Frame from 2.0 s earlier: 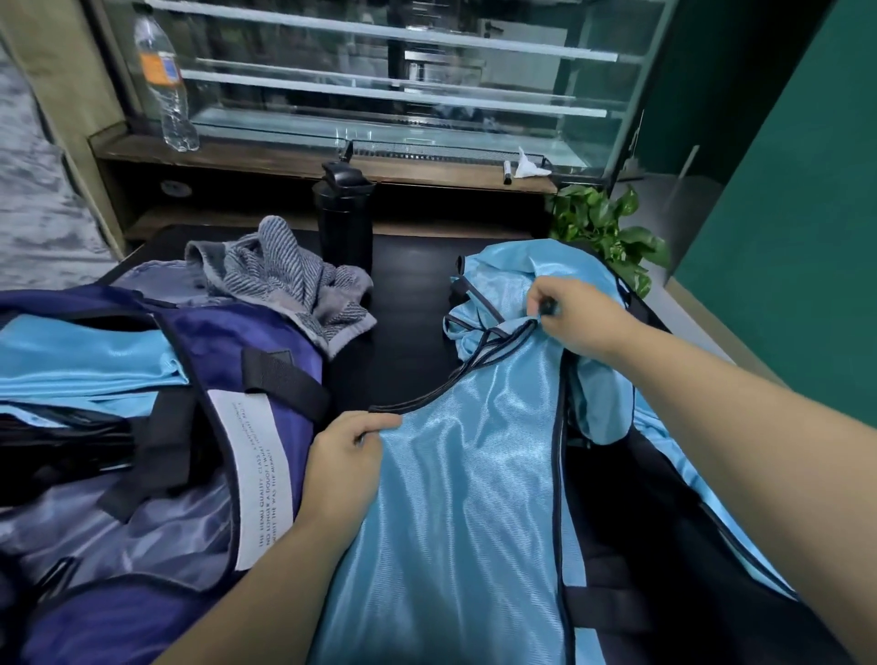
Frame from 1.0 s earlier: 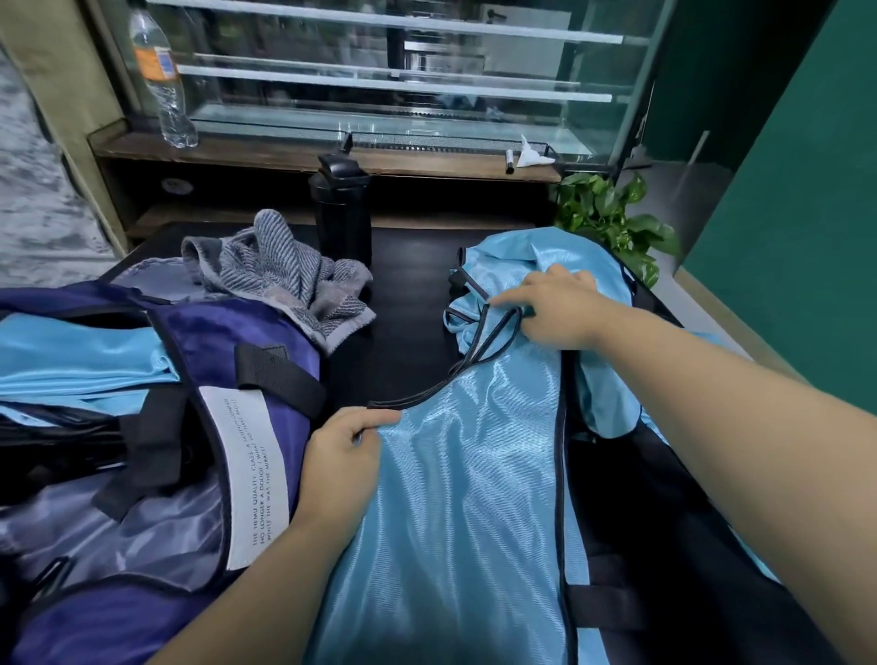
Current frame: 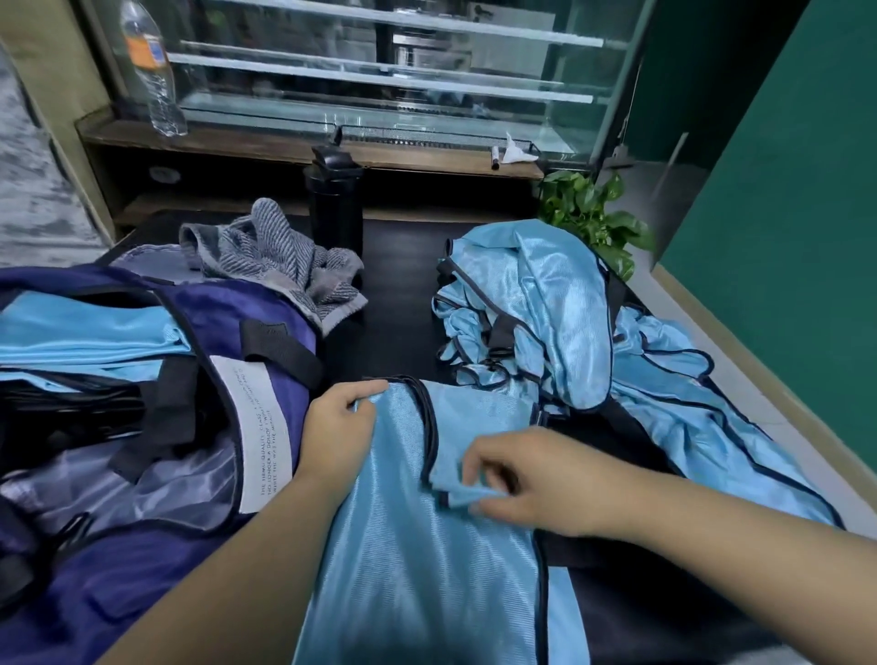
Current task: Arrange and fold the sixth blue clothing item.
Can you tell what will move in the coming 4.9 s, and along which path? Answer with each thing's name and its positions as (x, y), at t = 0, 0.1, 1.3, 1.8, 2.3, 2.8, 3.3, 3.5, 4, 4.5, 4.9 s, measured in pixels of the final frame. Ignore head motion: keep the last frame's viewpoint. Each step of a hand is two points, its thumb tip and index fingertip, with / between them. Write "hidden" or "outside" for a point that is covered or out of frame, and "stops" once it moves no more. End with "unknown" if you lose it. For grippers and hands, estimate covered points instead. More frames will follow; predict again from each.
light blue sports vest: (432, 528) (431, 528) (475, 625) (467, 563) (456, 506) (460, 615) (461, 604) (461, 594) (459, 589) (451, 564) (473, 501)
left hand: (361, 404)/(387, 381) (361, 404)/(387, 380) (393, 412)/(423, 427) (369, 345)/(353, 366) (350, 317)/(380, 308) (339, 579)/(388, 544) (430, 580)/(486, 529) (429, 529)/(511, 496) (455, 481)/(412, 486) (401, 443)/(384, 422) (395, 359)/(384, 357)
right hand: (465, 512)/(462, 490) (466, 533)/(466, 506) (608, 455)/(626, 484) (572, 395)/(607, 407) (559, 339)/(576, 351) (562, 573)/(532, 522) (568, 582)/(536, 538) (595, 538)/(552, 509) (525, 412)/(528, 408) (526, 449)/(532, 426) (554, 369)/(554, 343)

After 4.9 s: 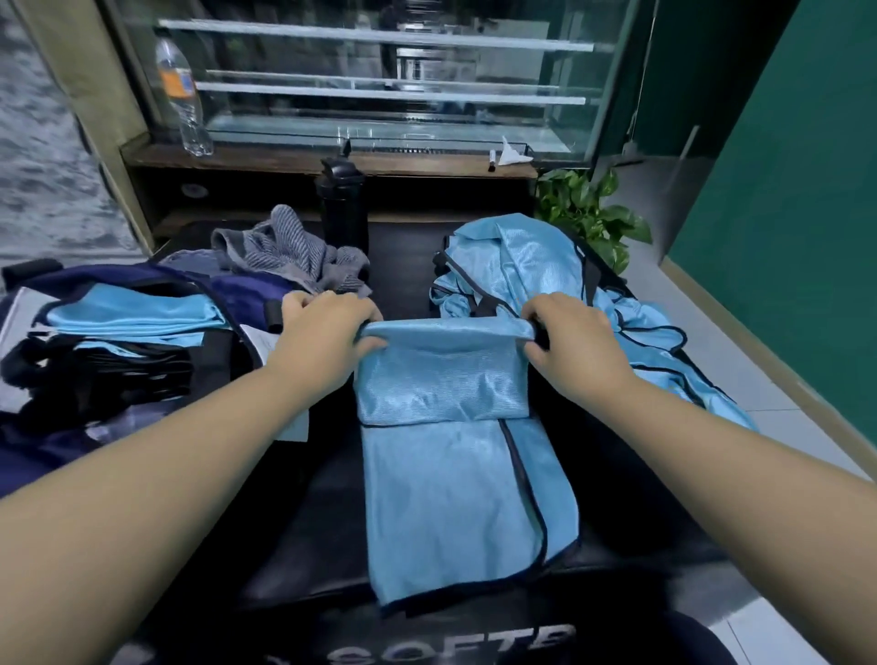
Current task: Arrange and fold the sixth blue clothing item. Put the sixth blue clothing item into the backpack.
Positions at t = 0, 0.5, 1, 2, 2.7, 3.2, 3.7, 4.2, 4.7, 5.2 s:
light blue sports vest: (455, 446) (467, 512) (447, 490) (431, 481) (439, 472) (420, 555) (246, 653) (206, 477) (141, 331) (179, 288)
stack of folded blue vests: (130, 333) (130, 333) (130, 333) (130, 333) (130, 333) (130, 333) (130, 333) (130, 333) (130, 333) (168, 347)
left hand: (388, 331)/(378, 328) (396, 639)/(411, 564) (407, 587)/(389, 590) (377, 498)/(389, 488) (368, 458)/(345, 438) (366, 511)/(349, 533) (296, 526)/(276, 470) (179, 509)/(189, 475) (34, 314)/(13, 309) (152, 258)/(176, 264)
right hand: (524, 337)/(524, 315) (572, 565)/(571, 515) (516, 519)/(487, 497) (506, 475)/(500, 506) (508, 452)/(520, 474) (492, 555)/(508, 515) (266, 571)/(264, 479) (233, 401)/(248, 407) (208, 333)/(201, 337) (219, 310)/(229, 290)

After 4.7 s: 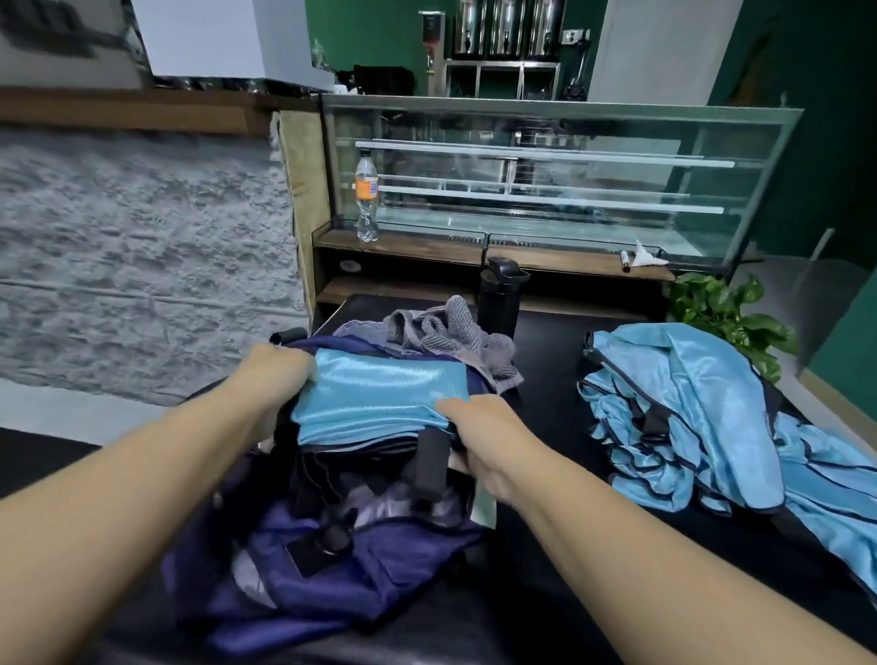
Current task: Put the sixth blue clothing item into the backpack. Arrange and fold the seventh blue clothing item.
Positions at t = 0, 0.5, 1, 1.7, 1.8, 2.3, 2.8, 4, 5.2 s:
light blue sports vest: (381, 400) (399, 364) (388, 388) (399, 361) (401, 359) (379, 361) (366, 346) (371, 356) (371, 356)
light blue sports vest: (706, 398) (706, 398) (706, 398) (706, 398) (706, 398) (706, 398) (706, 398) (706, 398) (731, 525)
purple duffel bag: (336, 500) (336, 500) (347, 464) (349, 451) (348, 454) (334, 454) (330, 469) (321, 451) (321, 451)
stack of folded blue vests: (370, 459) (375, 405) (397, 427) (402, 391) (401, 389) (368, 388) (362, 371) (366, 382) (366, 382)
left hand: (315, 377)/(308, 373) (391, 340)/(389, 341) (382, 463)/(419, 383) (394, 386)/(408, 349) (391, 371)/(409, 339) (408, 421)/(402, 362) (384, 388)/(387, 336) (553, 519)/(550, 468) (610, 621)/(601, 586)
right hand: (430, 410)/(418, 411) (430, 388)/(437, 371) (479, 328)/(491, 351) (434, 343)/(454, 365) (431, 352)/(451, 371) (439, 353)/(456, 371) (436, 377)/(441, 393) (713, 471)/(747, 436) outside

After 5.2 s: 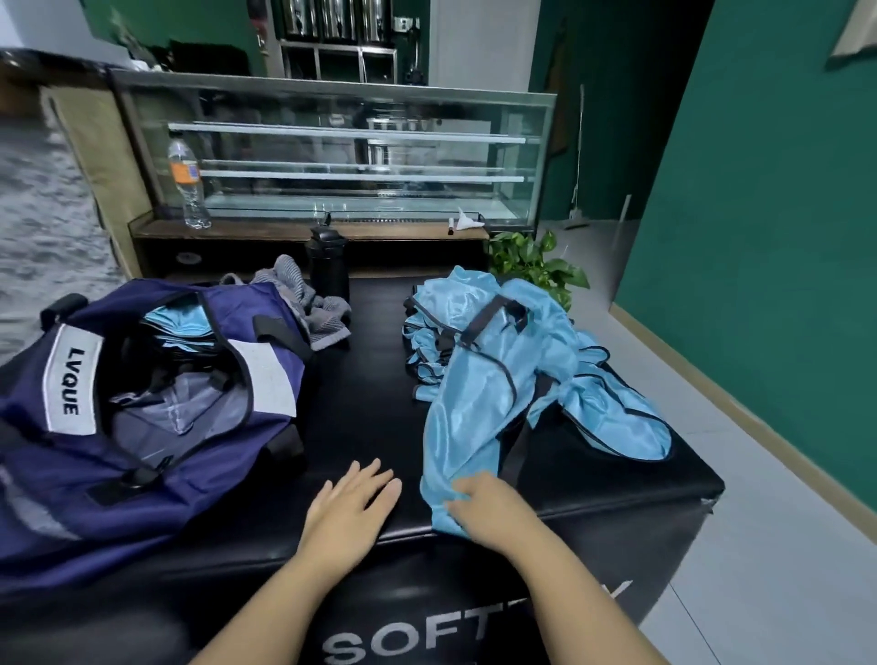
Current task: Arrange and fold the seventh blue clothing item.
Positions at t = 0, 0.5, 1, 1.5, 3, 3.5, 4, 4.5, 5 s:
light blue sports vest: (480, 391) (423, 428) (410, 484) (446, 488) (453, 582) (484, 567) (472, 594) (424, 637) outside
left hand: (396, 475)/(398, 459) (321, 449)/(318, 466) (293, 445)/(295, 451) (383, 531)/(378, 487) (481, 558)/(493, 513) (394, 568)/(380, 511) (360, 487)/(362, 509) (342, 482)/(369, 458) unknown
right hand: (453, 502)/(464, 516) (452, 485)/(453, 466) (497, 492)/(509, 464) (499, 504)/(484, 469) (455, 465)/(450, 502) (524, 462)/(503, 463) (537, 451)/(521, 470) (508, 517)/(477, 440) unknown

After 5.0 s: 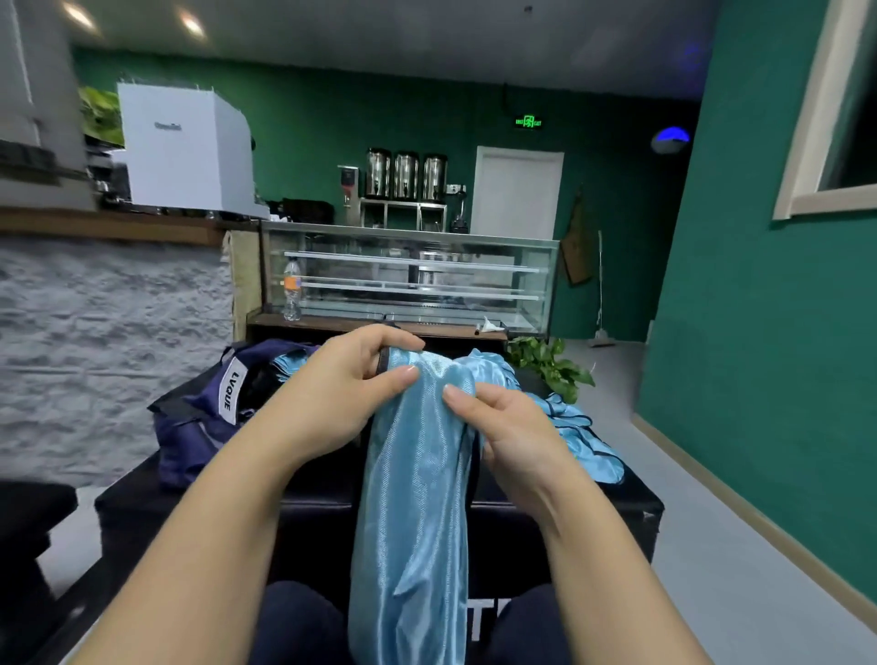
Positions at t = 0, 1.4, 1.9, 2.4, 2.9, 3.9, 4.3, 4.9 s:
light blue sports vest: (414, 500) (437, 513) (430, 502) (441, 527) (426, 514) (440, 509) (445, 522) (451, 518)
left hand: (421, 366)/(429, 350) (420, 362)/(418, 364) (375, 349)/(377, 361) (478, 400)/(474, 427) (432, 393)/(420, 426) (430, 411)/(456, 367) (454, 400)/(463, 370) (420, 359)/(436, 353)
right hand: (441, 392)/(424, 404) (446, 403)/(448, 423) (482, 373)/(471, 389) (484, 413)/(474, 372) (503, 399)/(480, 397) (503, 397)/(496, 362) (493, 395)/(489, 357) (537, 389)/(517, 400)

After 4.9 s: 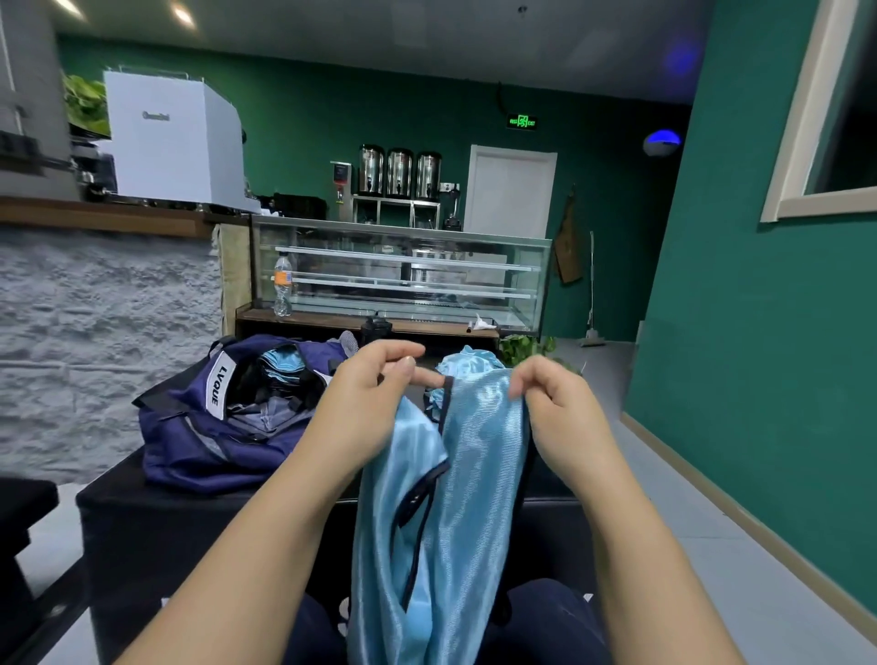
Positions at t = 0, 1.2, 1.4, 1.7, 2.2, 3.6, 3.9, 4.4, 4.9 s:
light blue sports vest: (441, 514) (455, 520) (441, 519) (423, 521) (430, 522) (430, 399) (448, 419) (436, 437) (459, 435)
left hand: (411, 353)/(428, 348) (469, 417)/(484, 423) (487, 419)/(453, 416) (478, 402)/(439, 403) (478, 402)/(418, 415) (430, 195)/(419, 218) (443, 391)/(417, 384) (412, 380)/(388, 363) (415, 360)/(417, 348)
right hand: (529, 384)/(509, 395) (518, 394)/(481, 389) (481, 392)/(458, 379) (462, 391)/(436, 385) (461, 400)/(453, 393) (442, 185)/(458, 210) (489, 188)/(490, 214) (556, 229)/(557, 254) (548, 234)/(542, 247)

